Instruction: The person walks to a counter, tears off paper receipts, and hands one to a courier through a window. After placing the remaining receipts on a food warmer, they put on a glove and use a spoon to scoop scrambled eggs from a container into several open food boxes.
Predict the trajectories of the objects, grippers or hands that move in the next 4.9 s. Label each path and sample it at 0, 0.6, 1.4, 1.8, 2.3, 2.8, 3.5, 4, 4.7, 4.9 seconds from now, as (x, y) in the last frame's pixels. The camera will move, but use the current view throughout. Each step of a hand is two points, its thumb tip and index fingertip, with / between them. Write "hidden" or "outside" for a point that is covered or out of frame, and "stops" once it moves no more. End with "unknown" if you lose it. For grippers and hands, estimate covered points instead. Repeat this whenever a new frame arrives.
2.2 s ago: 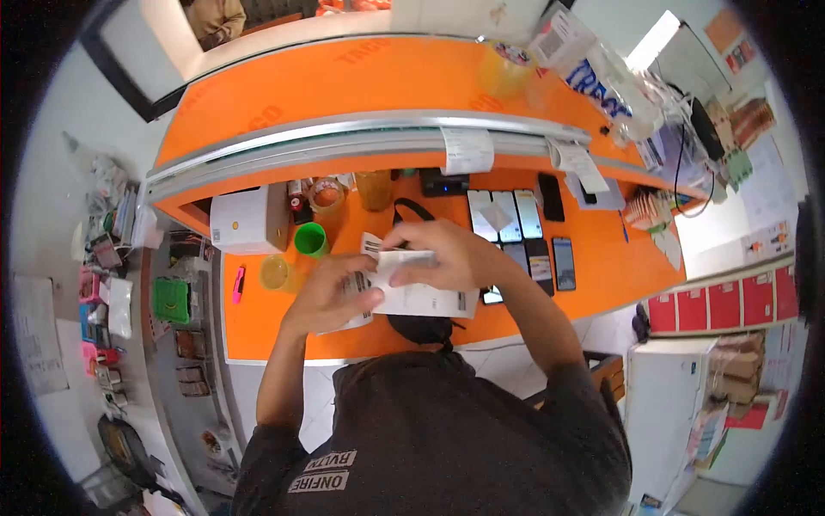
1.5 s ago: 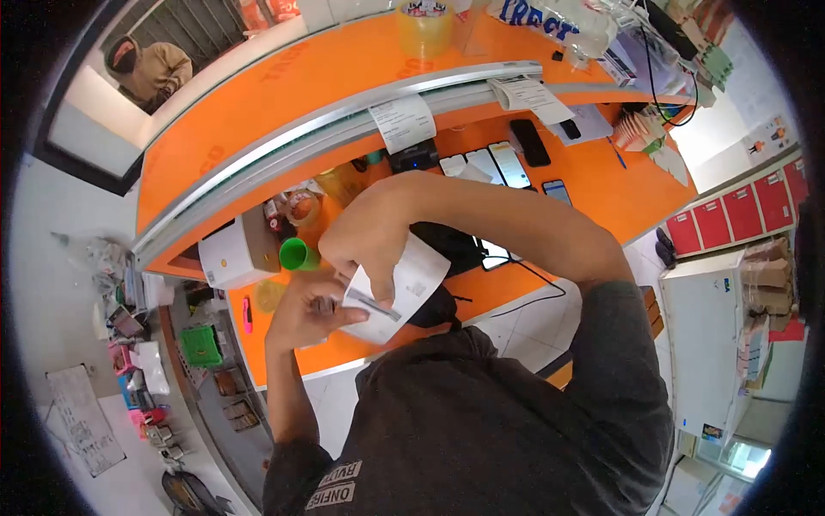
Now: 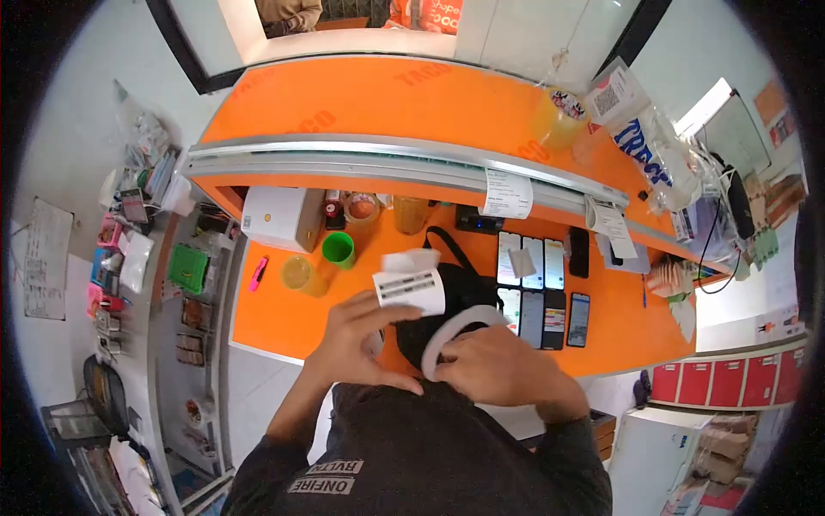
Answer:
bunch of white paper receipts: (410, 292) (386, 314) (357, 286) (374, 270) (355, 279) (361, 259) (376, 265) (359, 283) (389, 293) (433, 310)
long white receipt with QR code: hidden hidden hidden (378, 257) (377, 196) (383, 173) (362, 47) (375, 36) hidden hidden
left hand: (422, 375)/(417, 306) (379, 350)/(379, 333) (347, 310)/(345, 303) (373, 311)/(368, 304) (379, 270)/(372, 268) (384, 240)/(378, 239) (365, 251)/(369, 245) (348, 272)/(353, 270) (379, 277)/(382, 265) (422, 334)/(422, 320)
right hand: (454, 378)/(448, 370) (403, 368)/(399, 353) (370, 306)/(373, 293) (387, 253)/(389, 244) (382, 172)/(381, 163) (388, 142)/(395, 137) (373, 23)/(375, 25) (384, 20)/(378, 21) (410, 288)/(416, 299) (455, 286)/(448, 279)

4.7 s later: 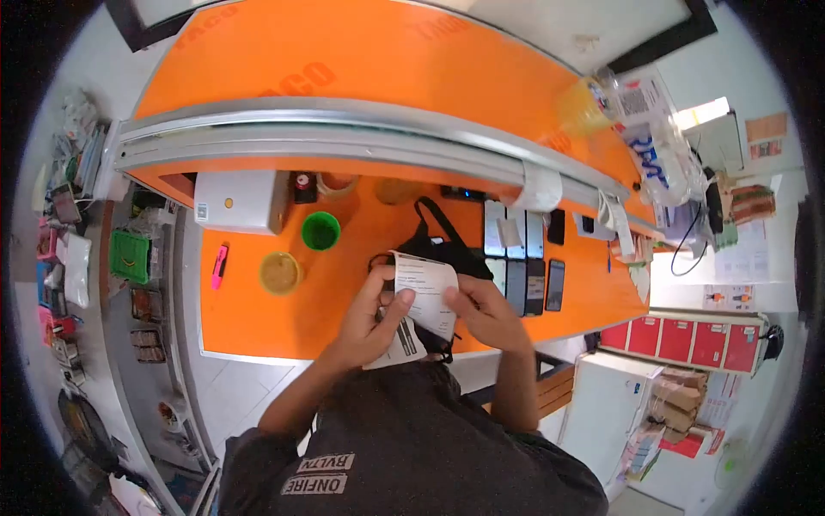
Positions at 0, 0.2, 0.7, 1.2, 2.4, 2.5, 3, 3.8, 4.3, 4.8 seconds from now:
bunch of white paper receipts: (418, 303) (462, 314) (474, 343) (463, 356) (492, 347) (493, 342) (495, 336) (489, 299) (491, 370) (465, 329)
left hand: (411, 290)/(407, 272) (455, 342)/(451, 325) (454, 358)/(452, 341) (429, 373)/(433, 352) (440, 391)/(440, 371) (442, 391)/(442, 370) (443, 392)/(441, 371) (462, 300)/(464, 272) (508, 344)/(512, 300) (472, 316)/(465, 310)
right hand: (441, 295)/(439, 301) (483, 287)/(472, 276) (502, 309)/(520, 296) (493, 332)/(487, 324) (529, 313)/(517, 300) (527, 307)/(517, 297) (528, 300)/(519, 291) (543, 326)/(539, 321) (529, 327)/(522, 319) (554, 213)/(562, 210)

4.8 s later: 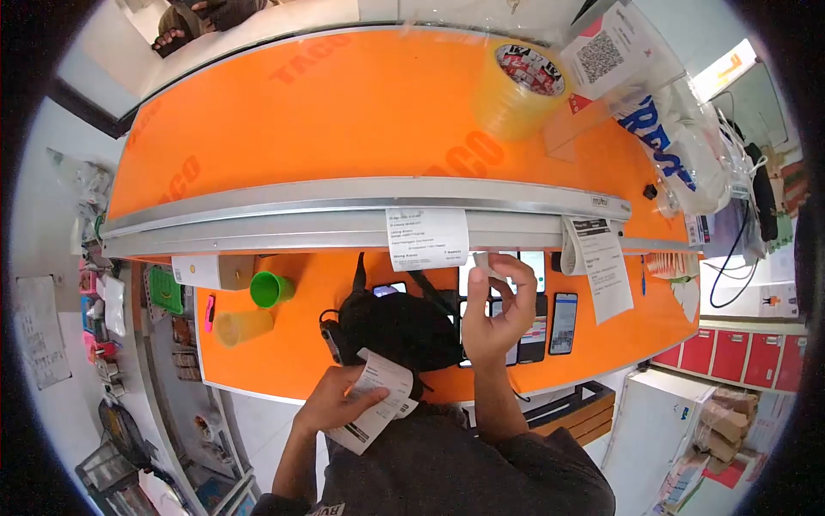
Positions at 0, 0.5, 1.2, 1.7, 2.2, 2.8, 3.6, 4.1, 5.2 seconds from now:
bunch of white paper receipts: (375, 401) (384, 393) (304, 426) (275, 424) (258, 405) (302, 428) (419, 445) (401, 458) (394, 420)
curled white receipt with QR code: (428, 237) (427, 240) (209, 239) (178, 102) (181, 62) hidden hidden hidden hidden
left hand: (383, 389)/(383, 379) (390, 387)/(391, 372) (309, 417)/(316, 395) (275, 412)/(283, 391) (254, 387)/(260, 374) (306, 428)/(308, 411) (406, 425)/(397, 424) (400, 430)/(391, 431) (390, 403)/(394, 403)
right hand: (474, 268)/(491, 260) (455, 258)/(477, 256) (252, 231)/(269, 167) (184, 79)/(216, 50) (200, 54)/(207, 41) (305, 418)/(288, 392) (418, 423)/(418, 418) (417, 452)/(414, 430) (414, 423)/(418, 401)

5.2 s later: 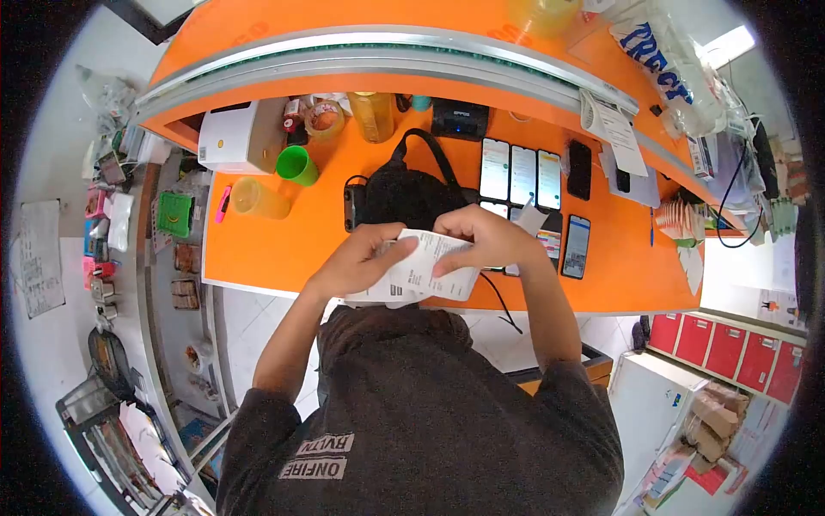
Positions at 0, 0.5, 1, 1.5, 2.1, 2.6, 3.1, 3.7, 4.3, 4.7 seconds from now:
bunch of white paper receipts: (415, 271) (397, 232) (338, 229) (349, 184) (358, 203) (348, 211) (332, 176) (337, 188) (299, 199) (346, 181)
white printed customer receipt: hidden (423, 209) (435, 193) (418, 238) (405, 196) (399, 202) (386, 159) outside outside hidden
left hand: (416, 245)/(417, 253) (370, 225)/(374, 231) (317, 218)/(320, 201) (339, 198)/(324, 177) (382, 240)/(365, 191) (376, 248)/(352, 195) (364, 205)/(334, 161) (332, 208)/(311, 174) (293, 218)/(277, 187) (334, 188)/(327, 161)
right hand: (438, 272)/(443, 252) (447, 192)/(454, 166) (448, 170)/(456, 150) (418, 207)/(411, 181) (407, 172)/(406, 125) (410, 193)/(407, 115) (398, 129)/(408, 82) outside outside (364, 180)/(367, 187)

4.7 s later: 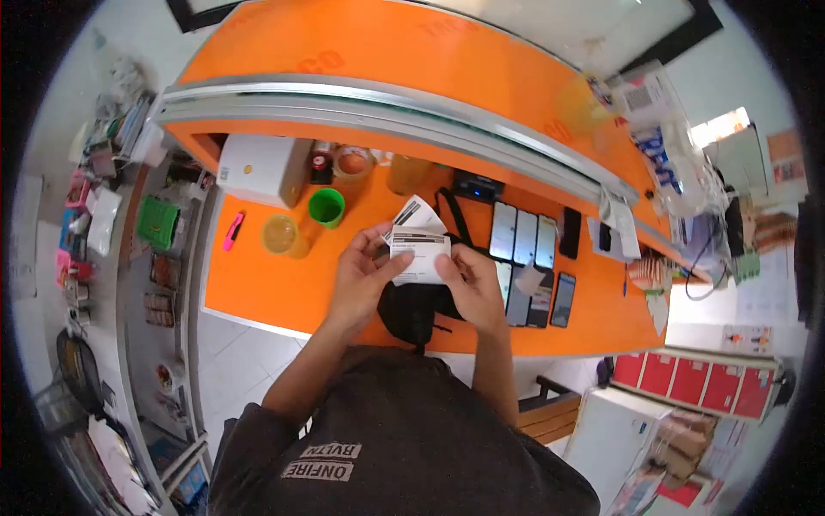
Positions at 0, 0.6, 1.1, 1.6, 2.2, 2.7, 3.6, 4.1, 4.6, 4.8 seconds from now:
bunch of white paper receipts: (418, 249) (421, 267) (448, 289) (391, 327) (200, 460) (157, 513) hidden hidden hidden hidden
small white order ticket: (528, 279) (528, 279) (528, 279) (507, 260) (227, 459) (172, 511) hidden hidden hidden hidden
left hand: (406, 255)/(393, 224) (407, 265)/(406, 247) (440, 286)/(433, 274) (380, 325)/(380, 318) (206, 471)/(205, 460) outside unknown
right hand: (441, 253)/(437, 258) (519, 273)/(515, 261) (473, 286)/(475, 283) (516, 269)/(519, 262) (231, 469)/(221, 463) (176, 513)/(175, 512) unknown

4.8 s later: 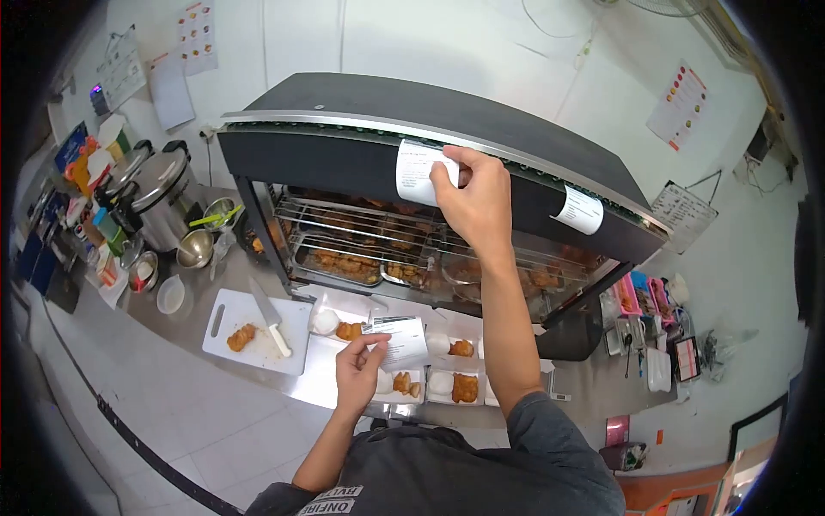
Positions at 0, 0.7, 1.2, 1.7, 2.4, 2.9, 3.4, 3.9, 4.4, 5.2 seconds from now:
bunch of white paper receipts: (398, 342) (390, 353) (442, 354) (434, 363) (449, 328) (469, 258) (454, 243) (475, 228) (481, 218) (494, 196)
small white order ticket: hidden hidden hidden (473, 337) (493, 323) (532, 225) (539, 201) (516, 200) (543, 198) (543, 198)
left hand: (382, 343)/(387, 337) (384, 364)/(356, 349) (424, 358)/(396, 336) (426, 360)/(399, 338) (453, 333)/(426, 303) (458, 266)/(455, 236) (447, 248)/(438, 217) (482, 247)/(459, 191) (490, 241)/(469, 181) (490, 185)/(491, 171)
right hand: (442, 161)/(451, 147) (443, 248)/(454, 233) (465, 340)/(470, 332) (492, 331)/(494, 320) (512, 310)/(512, 296) (553, 224)/(553, 204) (546, 198)/(553, 184) (533, 176)/(547, 180) (524, 199)/(526, 186) (519, 190)/(521, 177)

